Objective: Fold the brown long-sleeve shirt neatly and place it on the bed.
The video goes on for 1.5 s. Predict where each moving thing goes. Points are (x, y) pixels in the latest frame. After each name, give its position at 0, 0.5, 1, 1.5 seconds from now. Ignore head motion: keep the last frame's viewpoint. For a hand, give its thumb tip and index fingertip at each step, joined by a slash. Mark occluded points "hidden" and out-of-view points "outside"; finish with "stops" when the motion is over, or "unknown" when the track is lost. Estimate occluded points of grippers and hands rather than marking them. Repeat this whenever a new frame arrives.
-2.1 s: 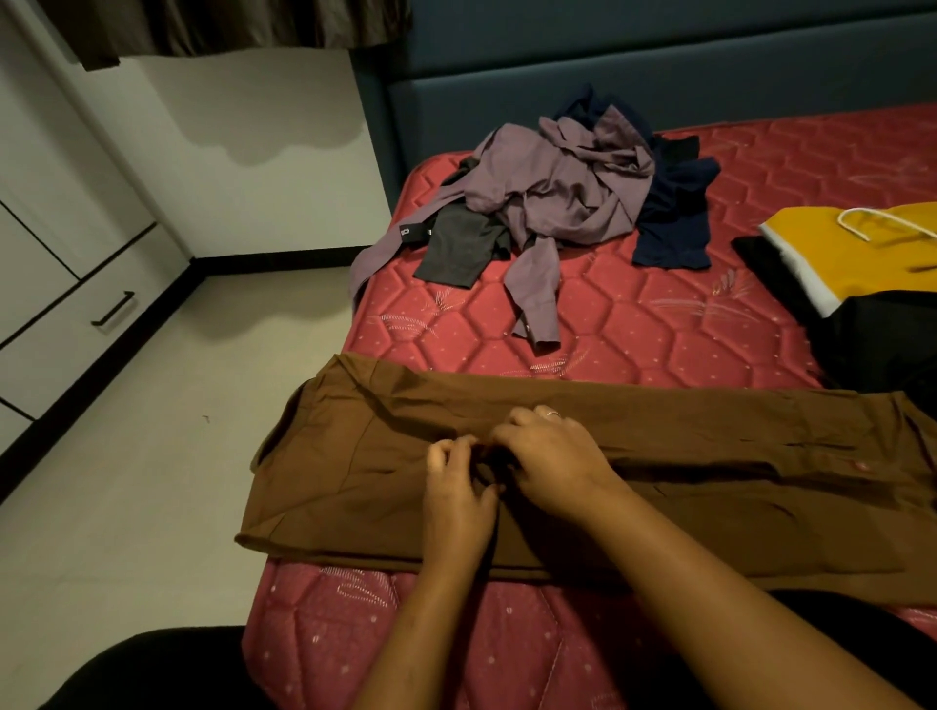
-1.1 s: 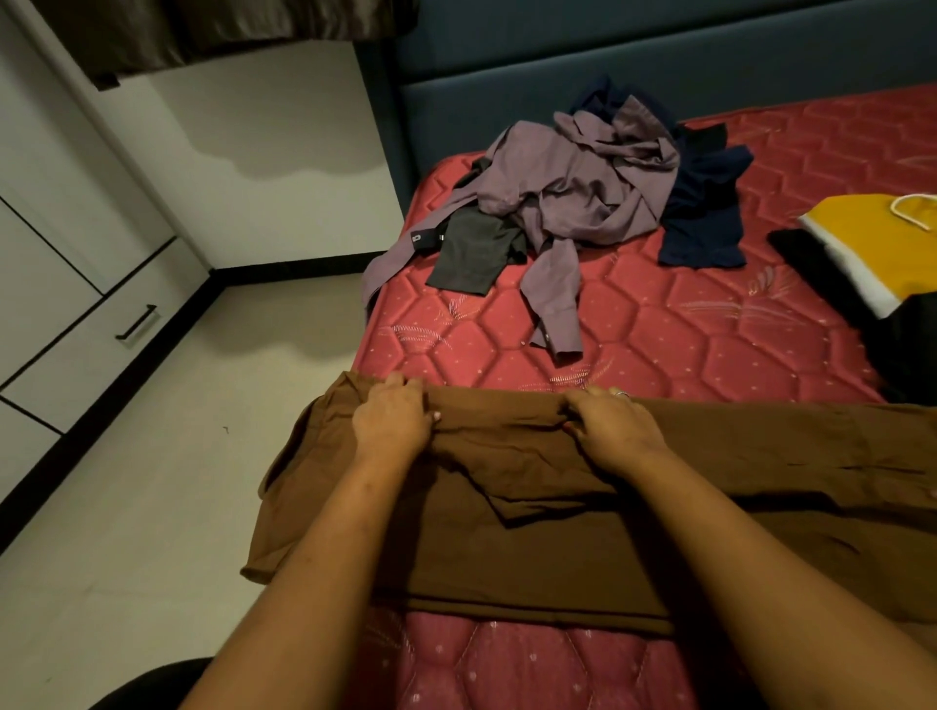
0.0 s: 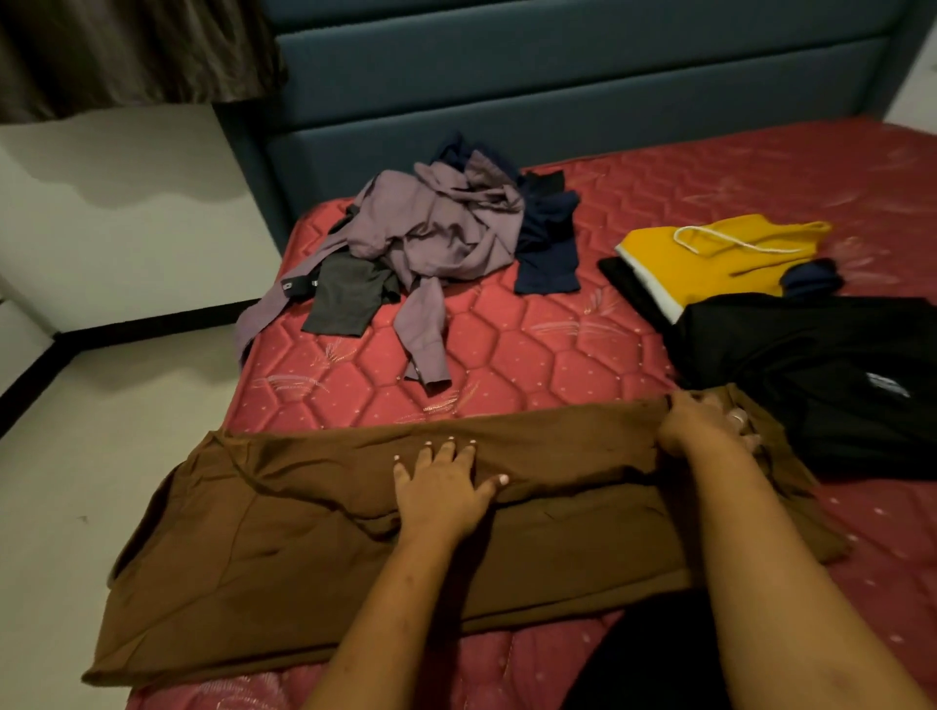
brown long-sleeve shirt: (468, 534) (436, 537) (419, 532) (419, 532)
left hand: (513, 476)/(486, 438) (616, 483)/(621, 445) (635, 461)/(619, 428) (655, 468)/(623, 423)
right hand: (666, 433)/(674, 390) (715, 403)/(696, 389) (623, 431)/(626, 402) (666, 417)/(683, 395)

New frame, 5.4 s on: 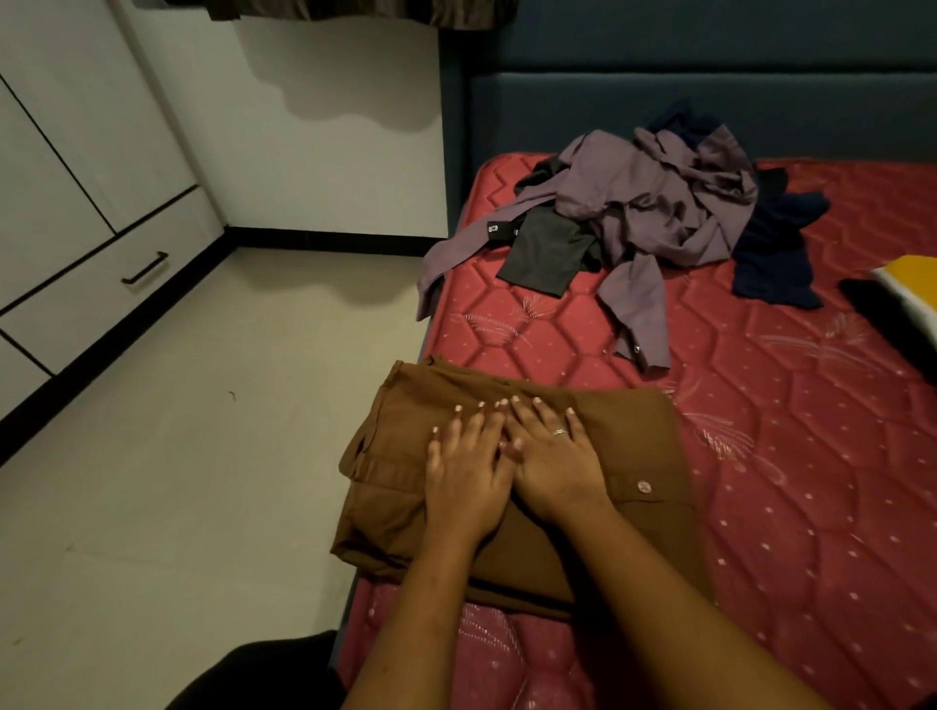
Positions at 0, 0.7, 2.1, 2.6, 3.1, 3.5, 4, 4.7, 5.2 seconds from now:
brown long-sleeve shirt: (520, 490) (520, 490) (493, 454) (538, 364) (565, 494) (574, 510) (574, 510) (569, 514) (570, 560)
left hand: (513, 441)/(497, 407) (472, 428)/(467, 389) (507, 486)/(469, 458) unknown
right hand: (508, 439)/(507, 400) (671, 419)/(696, 400) (635, 475)/(642, 435) (600, 489)/(503, 441) (531, 530)/(510, 476) (566, 490)/(549, 448) (610, 503)/(590, 450) (672, 461)/(683, 429) (785, 540)/(797, 461)

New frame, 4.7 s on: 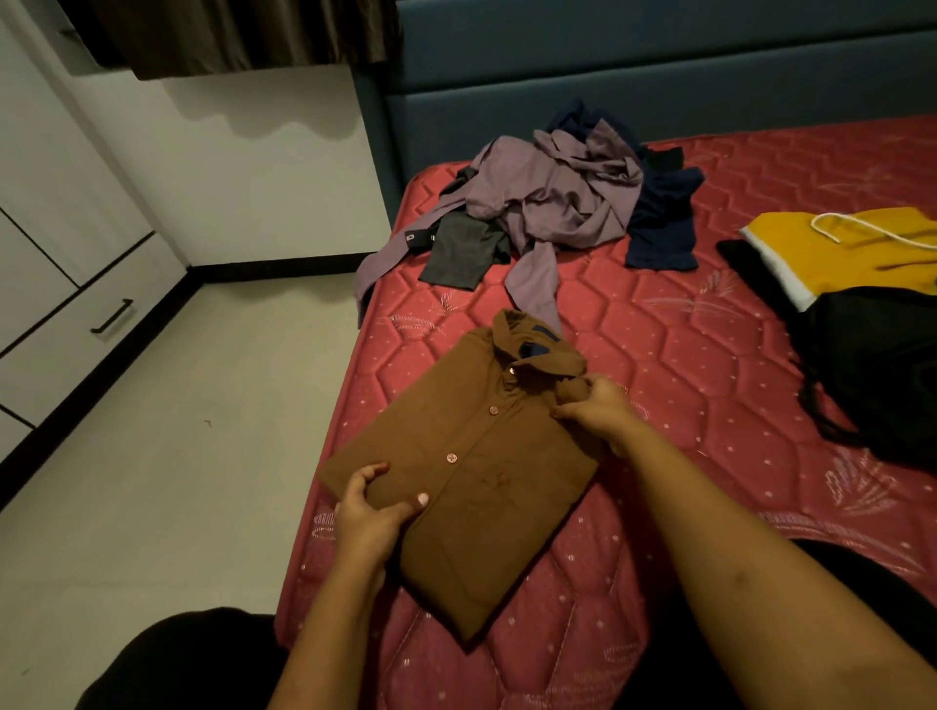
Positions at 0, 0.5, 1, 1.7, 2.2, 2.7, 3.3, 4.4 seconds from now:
brown long-sleeve shirt: (468, 468) (461, 502) (457, 514) (450, 506) (449, 509) (448, 510) (448, 510) (467, 493)
left hand: (437, 493)/(395, 463) (342, 505)/(326, 452) (539, 445)/(527, 428) (532, 398)/(537, 407) (520, 418)/(528, 396) (554, 441)/(538, 416) (527, 439)/(510, 410) (336, 513)/(320, 490)
right hand: (551, 413)/(565, 386) (623, 458)/(641, 397) (536, 460)/(550, 449) (536, 427)/(520, 382) (555, 417)/(553, 360) (558, 402)/(544, 362) (543, 404)/(543, 347) (478, 534)/(500, 474)

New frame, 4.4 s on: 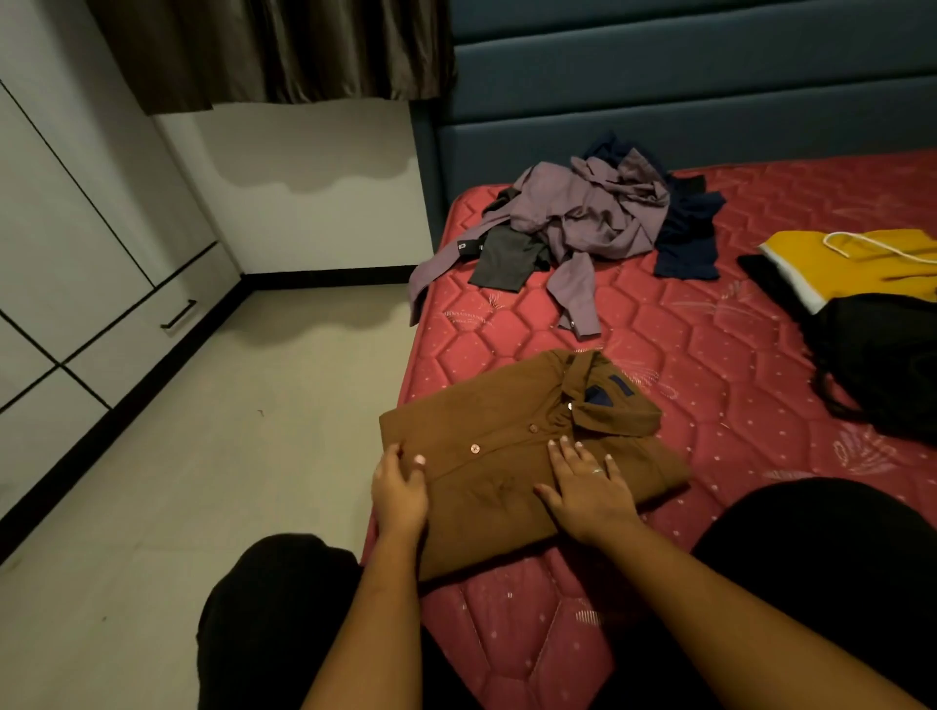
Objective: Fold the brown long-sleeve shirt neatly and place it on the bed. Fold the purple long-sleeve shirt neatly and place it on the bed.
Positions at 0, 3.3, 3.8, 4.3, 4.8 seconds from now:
brown long-sleeve shirt: (520, 454) outside outside stops
left hand: (415, 459)/(399, 443) outside outside outside (554, 351)/(531, 313)
right hand: (534, 479)/(550, 435) outside outside outside (706, 329)/(686, 305)

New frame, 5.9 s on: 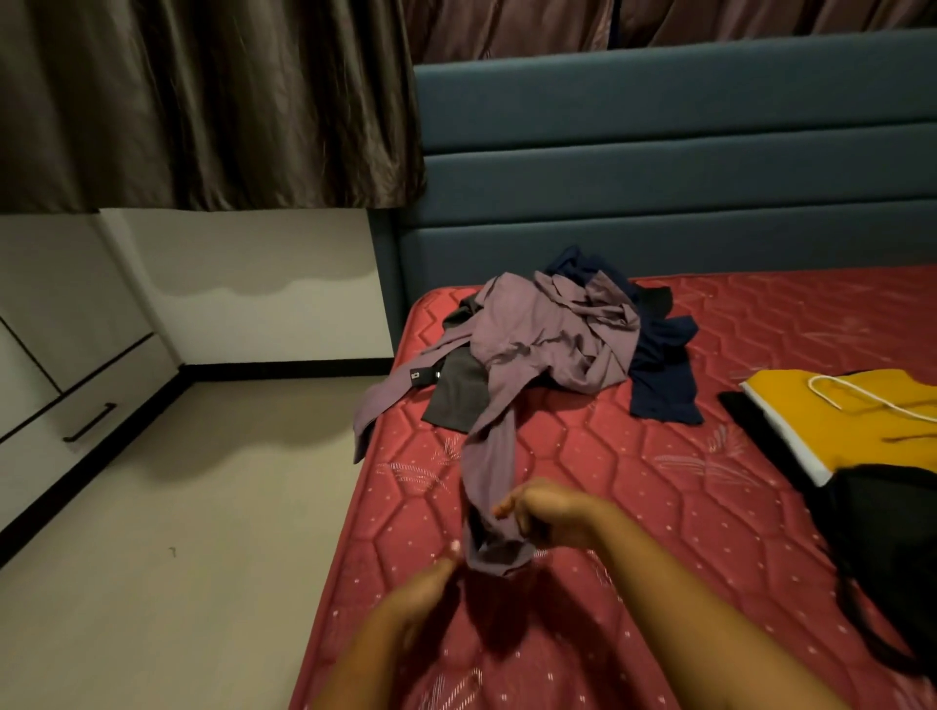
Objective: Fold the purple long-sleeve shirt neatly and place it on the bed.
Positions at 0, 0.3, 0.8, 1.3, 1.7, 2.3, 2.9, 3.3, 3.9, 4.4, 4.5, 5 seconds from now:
purple long-sleeve shirt: (534, 344) (534, 412) (524, 453) (540, 489) (509, 495) (413, 513) (454, 556) (497, 513) (548, 430) (524, 507) (532, 525) (517, 563)
left hand: (461, 538)/(476, 545) (495, 531)/(494, 519) (583, 642)/(618, 623) (476, 534)/(470, 520) (432, 569)/(430, 529) (144, 555)/(120, 553) (396, 611)/(426, 565) (384, 495)/(409, 515) (349, 517)/(397, 489) (218, 560)/(234, 533) (175, 588)/(200, 556) (312, 696)/(335, 621)
right hand: (525, 533)/(494, 535) outside (592, 476)/(567, 485) (480, 592)/(397, 522) (505, 555)/(471, 477) (681, 505)/(668, 487) (569, 681)/(569, 641) (650, 477)/(644, 450) (737, 559)/(715, 535) (802, 667)/(772, 632) (802, 689)/(775, 640) outside/(708, 679)

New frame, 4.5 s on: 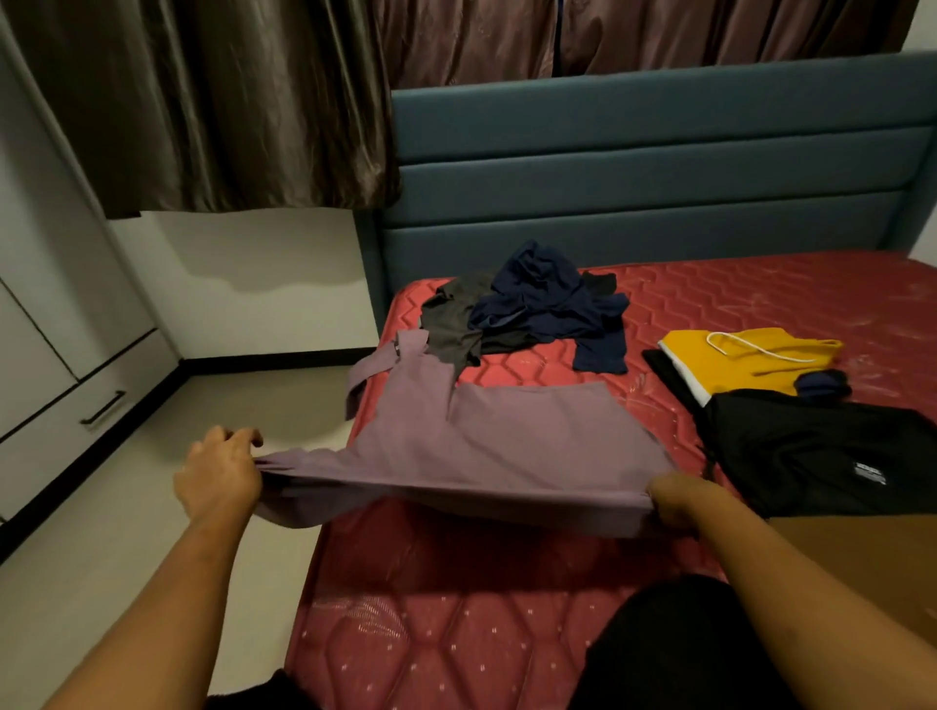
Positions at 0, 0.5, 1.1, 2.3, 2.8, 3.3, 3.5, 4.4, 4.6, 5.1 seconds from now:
purple long-sleeve shirt: (490, 447) (476, 480) (481, 471) (505, 457) (512, 460) (506, 465) (497, 463) (512, 441) (539, 351) (523, 455)
left hand: (237, 456)/(250, 442) (332, 527)/(344, 489) (424, 546)/(428, 536) (579, 532)/(595, 484) (566, 558)/(581, 539) (564, 562)/(577, 519) (501, 574)/(502, 533) (475, 433)/(471, 430) (445, 345)/(451, 324) (466, 528)/(483, 518)
right hand: (656, 511)/(647, 491) (597, 533)/(602, 518) (606, 509)/(604, 506) (673, 508)/(660, 503) (686, 521)/(678, 520) (669, 539)/(670, 511) (639, 540)/(640, 503) (636, 395)/(620, 389) (692, 294)/(668, 274) (713, 557)/(688, 561)

